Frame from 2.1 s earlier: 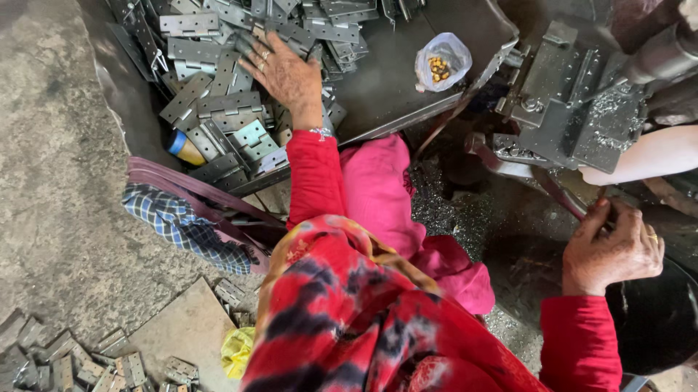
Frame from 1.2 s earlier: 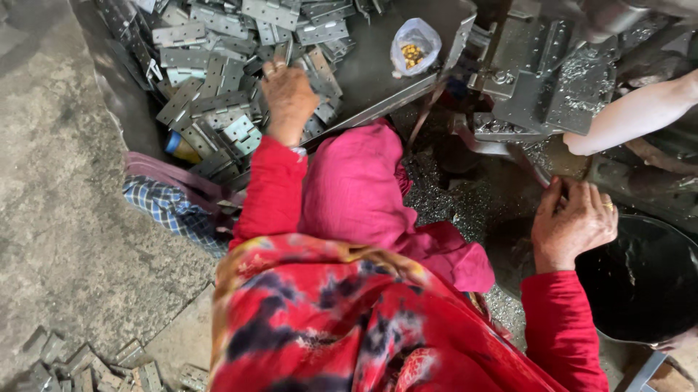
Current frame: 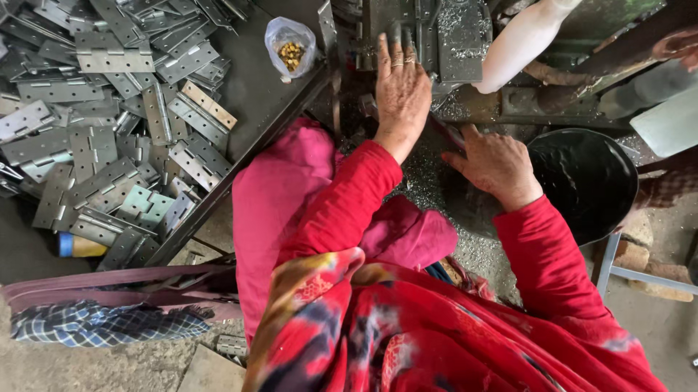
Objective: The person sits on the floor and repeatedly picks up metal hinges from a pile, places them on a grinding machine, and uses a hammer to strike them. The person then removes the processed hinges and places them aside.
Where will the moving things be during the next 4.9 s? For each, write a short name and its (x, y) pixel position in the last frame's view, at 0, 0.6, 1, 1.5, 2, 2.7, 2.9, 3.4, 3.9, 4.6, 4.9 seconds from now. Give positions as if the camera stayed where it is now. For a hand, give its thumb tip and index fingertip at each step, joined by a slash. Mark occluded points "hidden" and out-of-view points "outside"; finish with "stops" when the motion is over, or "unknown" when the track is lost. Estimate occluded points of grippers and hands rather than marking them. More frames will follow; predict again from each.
bent metal machine lever: (436, 124) (434, 133) (432, 141) (436, 135) (436, 132) (450, 132) (455, 139) (438, 124) (436, 129) (435, 141) (437, 139)
steel butt hinge: (409, 46) (413, 45) (415, 37) (413, 23) (414, 9) (420, 88) (451, 44) (418, 63) (417, 52) (418, 34) (419, 41)
left hand: (431, 74)/(409, 46) (425, 67)/(412, 37) (418, 67)/(409, 45) (419, 55)/(407, 31) (422, 46)/(414, 27) (423, 106)/(427, 97) (455, 62)/(455, 44) (430, 96)/(414, 66) (433, 71)/(412, 32) (424, 65)/(413, 38) (422, 77)/(412, 58)
right hand: (445, 158)/(468, 134) (449, 165)/(469, 161) (442, 176)/(462, 173) (446, 167)/(465, 160) (449, 171)/(466, 168) (471, 128)/(490, 122) (471, 132)/(484, 129) (456, 139)/(477, 128) (452, 153)/(470, 142) (443, 175)/(463, 171) (446, 178)/(465, 169)

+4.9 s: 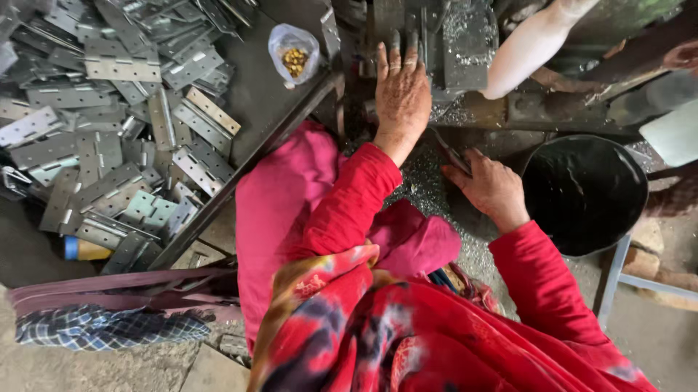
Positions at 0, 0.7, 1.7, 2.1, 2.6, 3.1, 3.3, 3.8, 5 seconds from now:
bent metal machine lever: (437, 137) (433, 145) (436, 140) (431, 122) (424, 122) (436, 134) (436, 125) (441, 138) (438, 154)
steel butt hinge: (420, 39) (416, 34) (413, 26) hidden hidden hidden hidden hidden hidden
copper-tinted steel hinge: (207, 118) (207, 118) (207, 118) (199, 114) (188, 109) (311, 104) (401, 79) (418, 66) (422, 53)
left hand: (423, 75)/(413, 57) (421, 74)/(413, 56) (426, 62)/(423, 47) (217, 113)/(205, 110) (223, 127)/(208, 110) (298, 99)/(297, 89) (411, 106)/(416, 79) (425, 94)/(414, 71) (422, 87)/(412, 64)
right hand: (447, 177)/(466, 168) (440, 180)/(460, 174) (446, 178)/(465, 166) (480, 127)/(489, 122) (470, 123)/(486, 127) (472, 133)/(492, 133) (468, 130)/(479, 127) (459, 168)/(480, 160) (446, 188)/(465, 191)

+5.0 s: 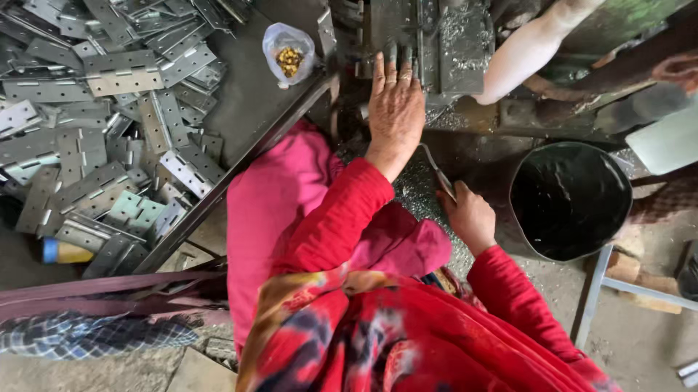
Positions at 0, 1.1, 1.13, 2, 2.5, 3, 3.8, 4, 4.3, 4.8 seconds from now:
bent metal machine lever: (429, 156) (432, 140) (430, 144) (443, 135) (431, 133) (427, 144) (425, 151) (432, 145) (426, 158) (421, 131)
copper-tinted steel hinge: (414, 54) (413, 16) (413, 14) (430, 46) (408, 57) (410, 53) (408, 27) (414, 24) (404, 37) hidden
left hand: (414, 89)/(405, 66) (414, 51)/(406, 30) (415, 48)/(408, 26) (437, 61)/(433, 42) (428, 74)/(402, 46) (426, 78)/(406, 56) (417, 72)/(404, 50) (420, 59)/(409, 41) (414, 72)/(407, 52) (186, 112)/(129, 91)
right hand: (437, 190)/(455, 193) (446, 179)/(467, 180) (445, 181)/(465, 181) (450, 154)/(469, 145) (447, 156)/(466, 145) (444, 177)/(466, 176) (439, 186)/(457, 187) (445, 181)/(466, 182) (437, 192)/(457, 193) (472, 131)/(484, 134)

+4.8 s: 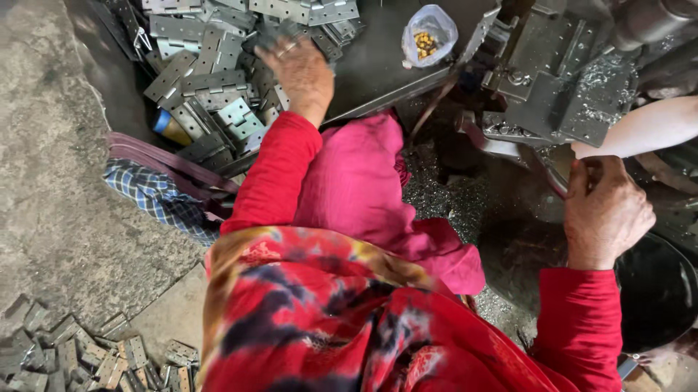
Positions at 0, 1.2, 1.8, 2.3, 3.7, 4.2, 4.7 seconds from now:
bent metal machine lever: (526, 155) (548, 168) (513, 185) (512, 184) (521, 182) (547, 167) (542, 167)
steel butt hinge: (278, 38) (538, 110) (544, 89) (543, 77) (560, 55) (596, 106) (539, 109)
left hand: (321, 60)/(288, 23) (525, 138)/(530, 125) (536, 118)/(533, 99) (538, 110)/(542, 80) (555, 80)/(551, 63) (561, 115)/(588, 102) (544, 131)/(531, 104)
right hand: (580, 172)/(591, 179) (561, 171)/(586, 169) (513, 221)/(531, 226) (509, 218)/(526, 225) (515, 220)/(532, 228) (551, 178)/(574, 181) (540, 180)/(565, 178)

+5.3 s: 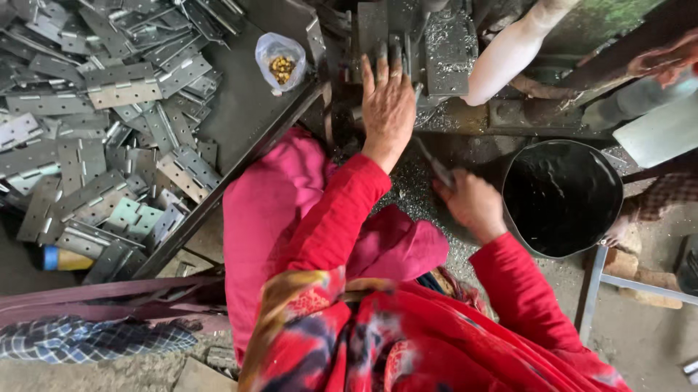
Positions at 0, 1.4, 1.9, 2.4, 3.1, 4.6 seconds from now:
bent metal machine lever: (423, 148) (423, 145) (428, 150) (411, 134) (423, 135) (433, 147)
steel butt hinge: (404, 61) (398, 35) (388, 49) hidden hidden hidden
steel butt hinge: hidden hidden hidden (158, 112) (335, 97) (409, 54)
left hand: (421, 81)/(401, 63) (407, 66)/(398, 52) (411, 76)/(404, 56) (185, 113)/(161, 105) (316, 100)/(329, 83) (417, 72)/(406, 57)
right hand: (436, 179)/(455, 178) (435, 179)/(457, 176) (440, 183)/(462, 181) (450, 144)/(468, 139) (452, 147)/(474, 145) (446, 183)/(469, 182)

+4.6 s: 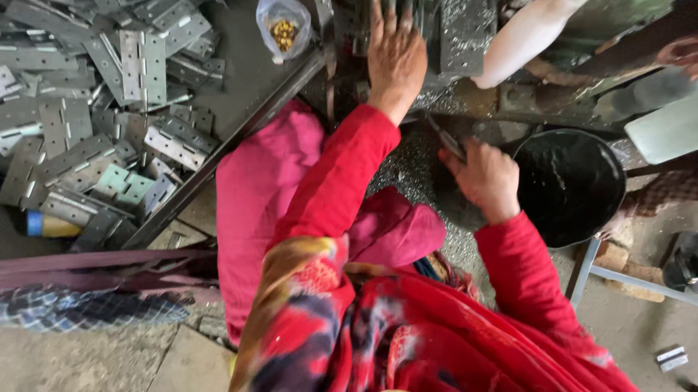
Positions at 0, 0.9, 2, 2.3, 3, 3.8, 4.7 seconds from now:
steel butt hinge: (414, 20) (415, 10) (430, 37) (417, 46) (417, 22) (413, 15) outside
left hand: (422, 40)/(411, 23) (418, 34)/(413, 13) (438, 52)/(427, 48) (435, 72)/(409, 36) (425, 49)/(409, 29) (419, 50)/(407, 30) (417, 31)/(411, 9)
right hand: (445, 162)/(468, 161) (442, 162)/(464, 164) (459, 113)/(476, 116) (449, 119)/(467, 118) (441, 159)/(466, 158) (438, 165)/(459, 163) (437, 157)/(458, 158)

